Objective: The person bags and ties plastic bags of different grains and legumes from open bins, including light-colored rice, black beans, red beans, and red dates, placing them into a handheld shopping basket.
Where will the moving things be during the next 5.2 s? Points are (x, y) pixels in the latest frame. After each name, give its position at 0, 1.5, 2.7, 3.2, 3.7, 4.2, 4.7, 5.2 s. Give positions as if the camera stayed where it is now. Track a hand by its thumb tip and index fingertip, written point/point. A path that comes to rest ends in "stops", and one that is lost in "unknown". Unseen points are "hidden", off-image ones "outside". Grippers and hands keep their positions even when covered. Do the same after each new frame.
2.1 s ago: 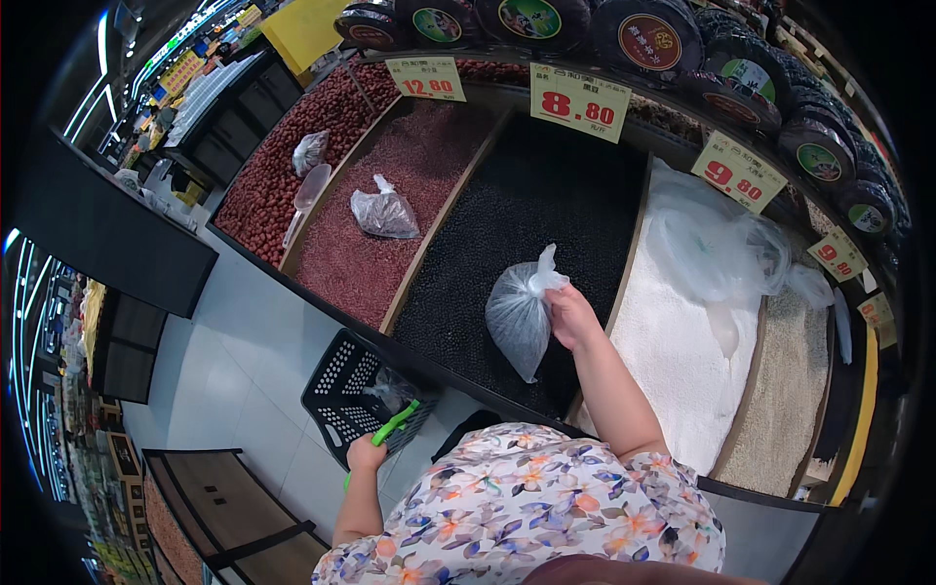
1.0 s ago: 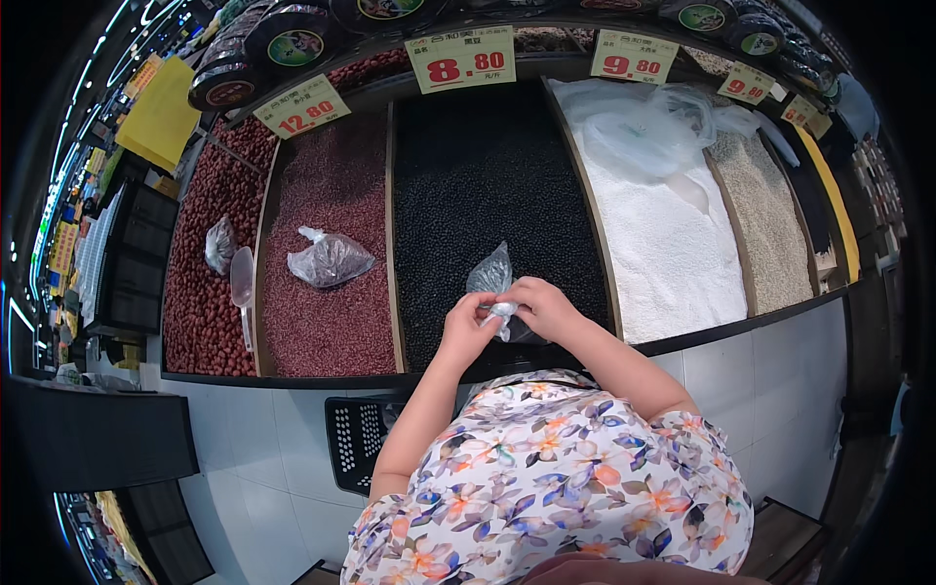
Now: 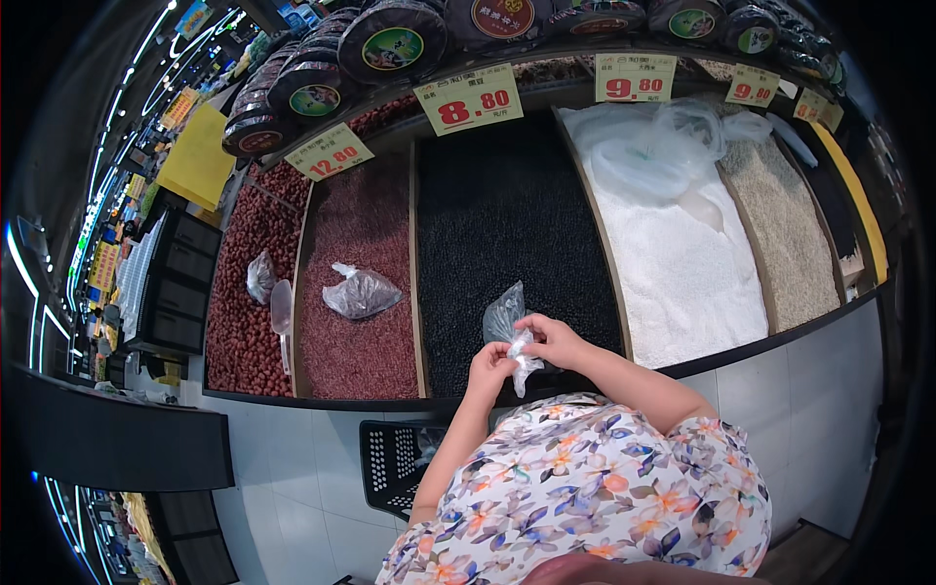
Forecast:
clear plastic bag for black beans: (510, 328) (511, 325) (520, 326) (516, 337) (514, 336) (504, 332) (528, 340) (540, 337)
left hand: (518, 358)/(513, 346) (513, 363)/(516, 351) (527, 362)/(521, 362) (513, 357)/(506, 341) (467, 365)/(448, 343) (427, 365)/(415, 351) (545, 369)/(528, 343) (532, 382)/(515, 359)
right hand: (526, 349)/(519, 326) (529, 356)/(518, 346) (546, 324)/(538, 322) (542, 356)/(533, 331) (532, 320)/(534, 318) (564, 316)/(553, 316) (550, 373)/(530, 341) (572, 296)/(566, 292)

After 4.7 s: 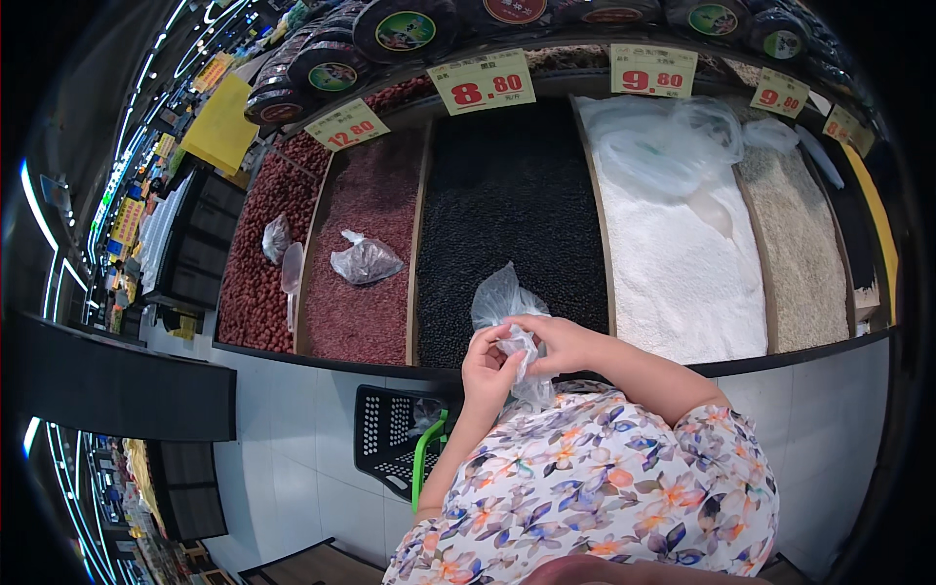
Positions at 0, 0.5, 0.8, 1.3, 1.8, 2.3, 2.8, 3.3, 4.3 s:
clear plastic bag for black beans: (509, 319) (525, 318) (528, 319) (512, 309) (511, 307) (502, 291) (498, 251) (517, 250) (513, 241)
left hand: (522, 349)/(508, 321) (512, 361)/(498, 336) (481, 343)/(489, 339) (450, 324)/(466, 313) (450, 332)/(453, 325) (485, 356)/(488, 346) (486, 352)/(468, 335) (461, 305)/(461, 306) (469, 296)/(467, 293)
right hand: (527, 354)/(513, 320) (562, 281)/(556, 277) (559, 281)/(551, 277) (541, 328)/(534, 308) (536, 329)/(529, 315) (514, 318)/(514, 313) (466, 236)/(468, 253) (490, 260)/(493, 252) (513, 208)/(498, 214)

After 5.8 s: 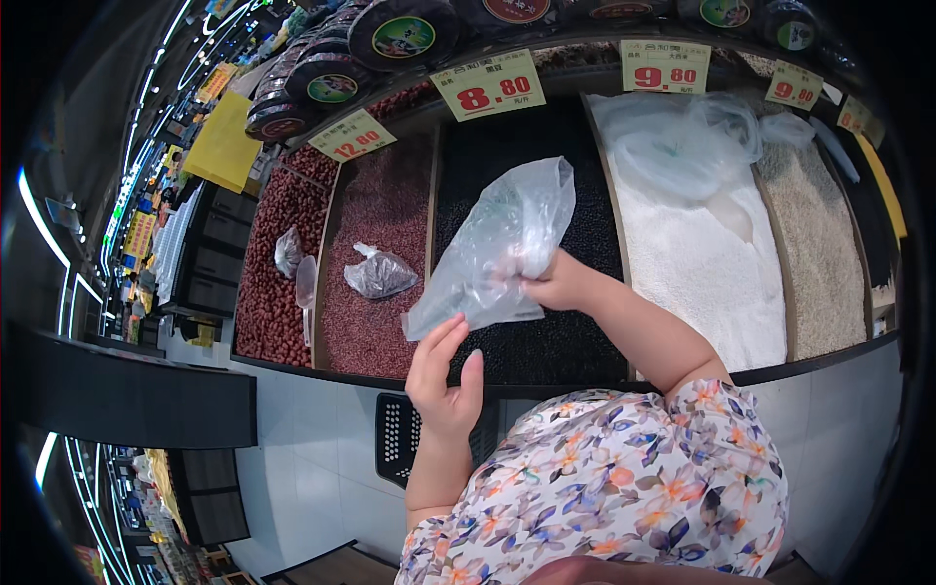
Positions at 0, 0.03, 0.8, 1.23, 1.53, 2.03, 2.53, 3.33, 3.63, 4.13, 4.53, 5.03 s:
clear plastic bag for black beans: (497, 249) (503, 250) (551, 310) (559, 399) (588, 379) (602, 366) (606, 366) (588, 360) (541, 341) (492, 141) stops
black shopping basket with green handle: (402, 439) (402, 439) (402, 439) (402, 439) (402, 439) (402, 439) (402, 439) (402, 439) (402, 439) (402, 439) (413, 445) (385, 446)
left hand: (464, 346)/(452, 319) (484, 344)/(467, 313) (503, 375)/(503, 361) (560, 414)/(566, 396) (542, 392)/(538, 373) (559, 384)/(552, 378) (541, 359)/(538, 360) (527, 385)/(519, 361) (437, 387)/(431, 374) (430, 436)/(428, 431) (465, 471)/(459, 471) (432, 461)/(426, 466)
right hand: (513, 281)/(498, 270) (507, 302)/(491, 293) (534, 369)/(500, 355) (555, 371)/(547, 368) (608, 359)/(591, 344) (630, 329)/(628, 327) (666, 364)/(657, 342) (660, 328)/(654, 323) (606, 324)/(603, 320) (522, 174)/(553, 168) (478, 266)/(477, 261) (429, 340)/(429, 333)

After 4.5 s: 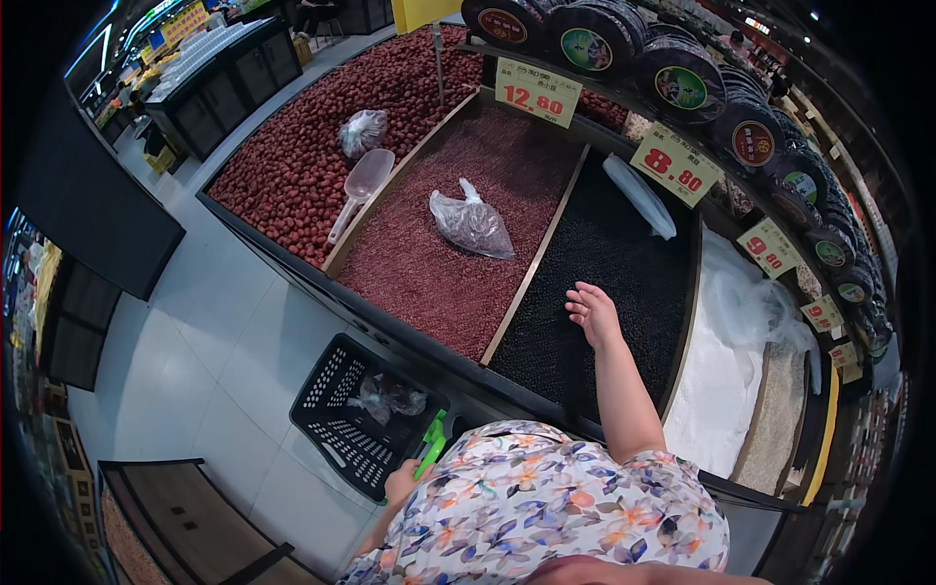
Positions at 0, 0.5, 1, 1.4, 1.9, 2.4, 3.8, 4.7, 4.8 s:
clear plastic bag for red beans: (471, 224) (471, 224) (471, 224) (471, 224) (471, 224) (466, 231) (431, 281) (436, 289) (438, 290)
black shopping basket with green handle: (367, 411) (342, 400) (323, 390) (320, 374) (310, 363) (299, 361) (286, 340) stops
left hand: (431, 467)/(417, 463) (404, 443)/(389, 445) (372, 432)/(360, 433) (344, 433)/(332, 434) (319, 424)/(309, 424) (315, 415)/(309, 418) (429, 287)/(439, 259) (435, 289)/(435, 281) (434, 290)/(432, 282)
right hand: (582, 287)/(578, 281) (495, 322)/(493, 315) (472, 330)/(470, 323) (468, 334)/(467, 327) (474, 305)/(472, 304) (480, 211)/(491, 203) (447, 279)/(448, 256) (445, 289)/(449, 281) (447, 289)/(453, 284)

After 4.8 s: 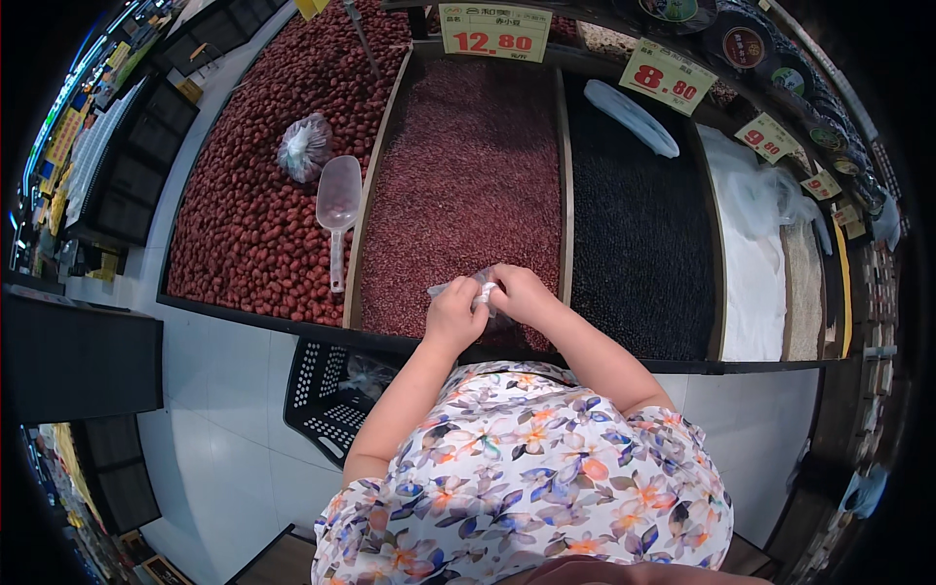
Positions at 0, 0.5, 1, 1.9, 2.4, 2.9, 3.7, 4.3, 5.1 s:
clear plastic bag for red beans: (481, 295) (502, 303) (478, 301) (492, 260) (489, 267) (477, 293) (494, 284) (500, 243) (475, 221)
left hand: (479, 298)/(475, 292) (473, 279)/(470, 279) (452, 282)/(467, 260) (431, 243)/(431, 249) (446, 266)/(445, 256) (445, 275)/(443, 269) (433, 270)/(426, 255) (430, 268)/(438, 256) (447, 195)/(454, 183)
right hand: (491, 290)/(493, 280) (527, 345)/(505, 328) (490, 285)/(483, 261) (565, 268)/(564, 278) (534, 262)/(554, 204) (488, 288)/(488, 271) (482, 274)/(482, 276) (507, 205)/(491, 219) (458, 249)/(462, 198)

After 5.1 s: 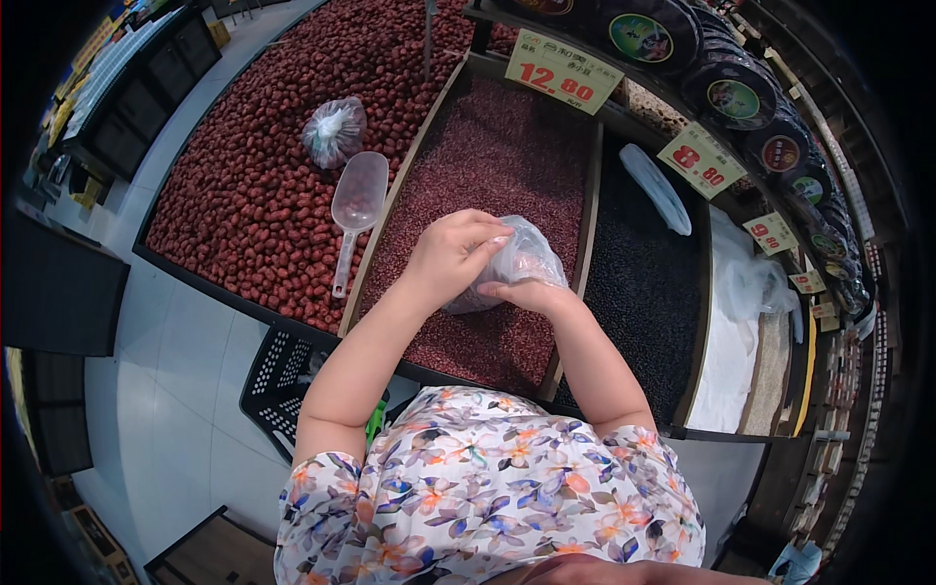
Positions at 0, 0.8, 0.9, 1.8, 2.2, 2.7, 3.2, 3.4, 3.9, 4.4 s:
clear plastic bag for red beans: (509, 265) (505, 249) (512, 240) (520, 196) (534, 167) (533, 193) (522, 217) (478, 244) (455, 281) (472, 312)
left hand: (496, 237)/(505, 225) (453, 286)/(447, 283) (448, 272)/(443, 270) (471, 118)/(464, 116) (511, 63)/(502, 59) (509, 93)/(498, 90) (392, 192)/(386, 163) (457, 314)/(453, 278) (464, 351)/(447, 319) (424, 331)/(431, 321)
right hand: (480, 286)/(493, 234) (526, 230)/(509, 236) (540, 216)/(525, 215) (562, 202)/(543, 194) (584, 196)/(555, 179) (583, 207)/(558, 191) (586, 220)/(581, 193) (522, 261)/(505, 243) (430, 344)/(427, 337) (478, 376)/(459, 352)

